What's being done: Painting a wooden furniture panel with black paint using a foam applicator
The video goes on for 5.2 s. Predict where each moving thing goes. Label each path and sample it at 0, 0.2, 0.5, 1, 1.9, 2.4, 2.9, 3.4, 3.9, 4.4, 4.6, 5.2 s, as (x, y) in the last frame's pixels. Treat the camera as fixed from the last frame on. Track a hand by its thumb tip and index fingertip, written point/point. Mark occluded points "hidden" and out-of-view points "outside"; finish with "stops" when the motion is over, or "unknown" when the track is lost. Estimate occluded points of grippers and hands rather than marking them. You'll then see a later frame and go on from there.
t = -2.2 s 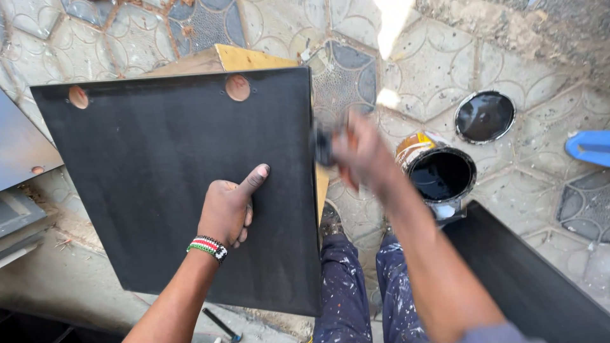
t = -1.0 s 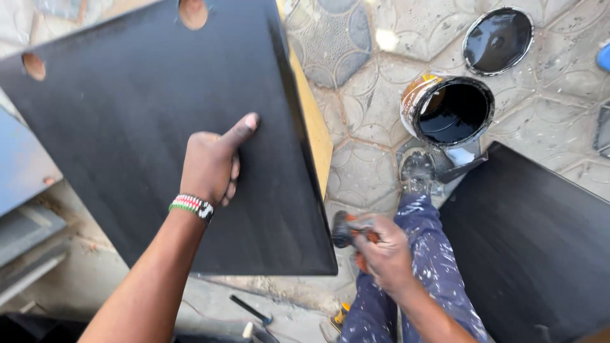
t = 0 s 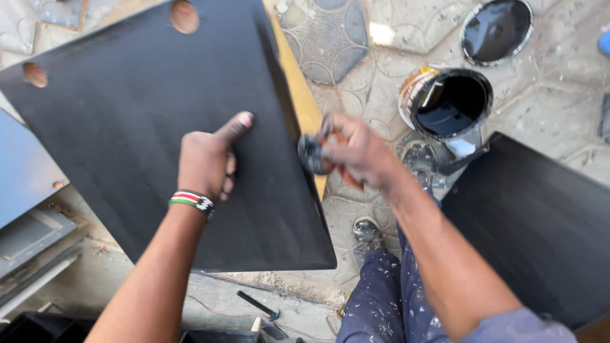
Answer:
black wooden panel with two hinge holes: (181, 148) (179, 144) (185, 155) (190, 162) (171, 159) (179, 163) (197, 167) (202, 155) (188, 135) (180, 147) (181, 153) (177, 153)
black foam applicator with orange cloth: (316, 155) (348, 259) (321, 195) (349, 276) outside (309, 203) (356, 236) (358, 245) (341, 219) (324, 119) (311, 47) outside
left hand: (250, 113)/(234, 170) (245, 111)/(230, 167) (251, 116)/(235, 172) (250, 113)/(233, 164) (248, 129)/(241, 201) (246, 122)/(247, 192) (260, 125)/(244, 191) (266, 122)/(251, 194) (268, 123)/(259, 190) (268, 122)/(259, 191) (264, 124)/(254, 192) (252, 121)/(249, 194)
right hand: (320, 152)/(320, 143) (349, 262)/(347, 254) (323, 181)/(326, 184) (349, 265)/(351, 265) outside (314, 208)/(319, 211) (361, 236)/(360, 224) (364, 243)/(355, 238) (340, 211)/(339, 212) (311, 107)/(303, 114) (298, 30)/(291, 48) outside

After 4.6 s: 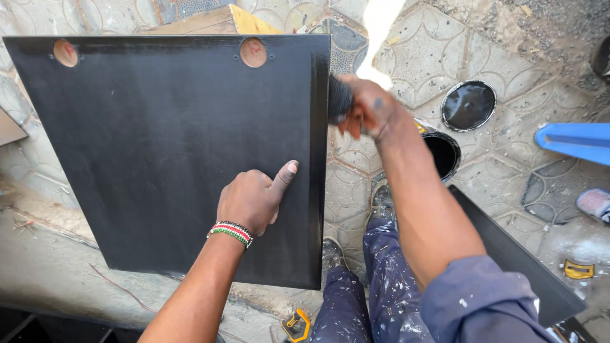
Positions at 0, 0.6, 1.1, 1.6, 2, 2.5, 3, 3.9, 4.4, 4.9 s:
black wooden panel with two hinge holes: (191, 160) (187, 160) (196, 176) (191, 199) (207, 192) (215, 188) (217, 186) (265, 218) stops
black foam applicator with orange cloth: (340, 101) (336, 26) (312, 251) (336, 315) (303, 330) (284, 316) (343, 298) (420, 178) (419, 153) (419, 152)
left hand: (291, 160)/(269, 218) (284, 156)/(264, 219) (280, 157)/(266, 215) (257, 190)/(259, 220) (210, 286)/(224, 290) (206, 276)/(219, 266) (285, 277)/(281, 267) (385, 235)/(382, 219) (407, 205)/(395, 187) (397, 199)/(391, 189)
right hand: (334, 84)/(323, 96) (345, 12)/(358, 14) (312, 258)/(319, 264) (335, 311)/(338, 313) (298, 329)/(292, 296) (288, 313)/(280, 289) (344, 300)/(343, 269) (423, 174)/(424, 176) (421, 152)/(416, 156) (426, 149)/(421, 149)

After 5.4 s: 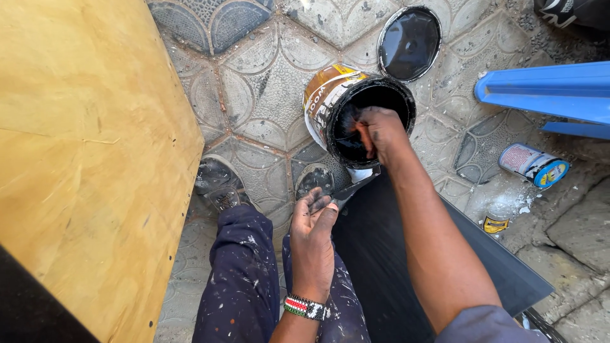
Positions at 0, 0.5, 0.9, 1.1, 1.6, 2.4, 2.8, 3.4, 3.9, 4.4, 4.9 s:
black wooden panel with two hinge holes: (29, 310) (29, 310) (29, 310) (29, 310) (29, 310) (29, 310) (29, 310) outside outside outside outside
black foam applicator with orange cloth: (353, 124) (355, 118) (352, 143) (358, 144) (356, 149) (353, 130) (347, 146) (256, 230) outside (211, 338) hidden
left hand: (331, 205)/(322, 189) (333, 204)/(325, 188) (336, 203)/(330, 189) (337, 202)/(332, 189) (344, 204)/(338, 191) (335, 203)/(337, 196) (347, 206)/(349, 190) unknown
right hand: (360, 118)/(358, 122) (365, 114)/(356, 119) (358, 135)/(351, 129) (355, 132)/(355, 133) (354, 138)/(359, 145) (360, 128)/(361, 135) (351, 135)/(354, 146) (275, 233)/(275, 175) unknown

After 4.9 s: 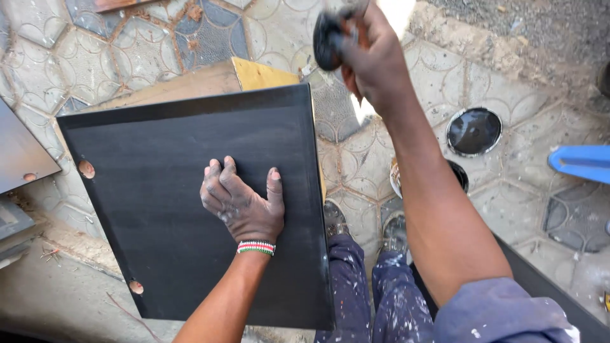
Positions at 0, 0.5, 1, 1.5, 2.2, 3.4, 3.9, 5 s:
black wooden panel with two hinge holes: (210, 210) (206, 207) (208, 199) (203, 202) (203, 197) (208, 203) (208, 201) (204, 200)
black foam applicator with orange cloth: (333, 42) (334, 223) (322, 255) (364, 78) (321, 119) (334, 211) (326, 95) (319, 119)
left hand: (274, 170)/(229, 159) (267, 173)/(229, 163) (265, 171)/(230, 159) stops
right hand: (330, 46)/(332, 32) (338, 208)/(345, 217) (329, 248)/(325, 251) (358, 76)/(354, 87) (327, 109)/(327, 118) (342, 194)/(339, 187) (325, 88)/(320, 95) (322, 109)/(330, 113)

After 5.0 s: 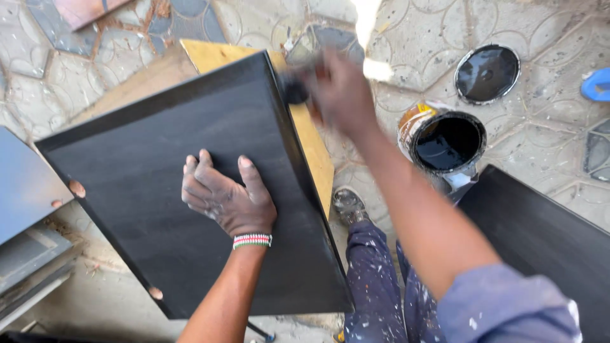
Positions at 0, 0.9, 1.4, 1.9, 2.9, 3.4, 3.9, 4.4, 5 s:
black wooden panel with two hinge holes: (205, 198) (204, 194) (212, 210) (219, 204) (202, 192) (208, 203) (207, 193) (215, 195) (215, 209)
black foam applicator with orange cloth: (295, 88) (358, 278) (312, 185) (373, 290) (334, 219) (313, 25) (326, 173) (370, 311) (386, 313)
left hand: (244, 159)/(205, 151) (239, 158)/(209, 152) (249, 153)/(206, 154) (276, 181)/(228, 162) (287, 202)/(242, 178) (291, 208)/(246, 183) (287, 205)/(245, 181) (288, 200)/(248, 175) (288, 204)/(250, 180)
right hand: (296, 76)/(307, 79) (363, 273)/(362, 266) (319, 197)/(333, 200) (381, 294)/(378, 287) (350, 219)/(345, 216) (315, 18)/(327, 25) (312, 167)/(307, 175) (363, 300)/(367, 301) (380, 300)/(377, 302)

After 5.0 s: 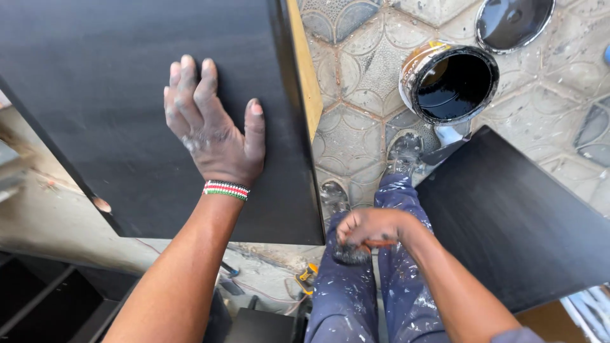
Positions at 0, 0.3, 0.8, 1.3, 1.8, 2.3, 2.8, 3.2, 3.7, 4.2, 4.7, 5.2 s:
black wooden panel with two hinge holes: (167, 110) (185, 136) (194, 158) (197, 152) (237, 92) (181, 134) (254, 161) (254, 161) (254, 161) (254, 161) (254, 161) hidden
black foam applicator with orange cloth: (351, 252) (371, 245) (348, 301) (295, 289) (362, 252) (369, 160) (452, 153) (446, 75) (446, 78) (439, 91) stops
left hand: (255, 102)/(208, 63) (258, 102)/(216, 75) (309, 274)/(287, 251) (204, 224)/(212, 210) (258, 230)/(250, 237) (284, 215)/(281, 216) (392, 195)/(398, 179) (431, 143)/(426, 127) (418, 135)/(417, 128) (410, 133)/(412, 128) (408, 136)/(410, 133) (417, 149)/(424, 147)
right hand: (347, 239)/(343, 240) (368, 234)/(358, 239) (332, 286)/(330, 285) (288, 277)/(284, 242) (366, 240)/(358, 220) (381, 150)/(345, 133) (459, 142)/(459, 149) (447, 78)/(448, 81) (445, 80)/(443, 84) (445, 91)/(443, 83) (441, 83)/(443, 87) (441, 89)/(441, 90)

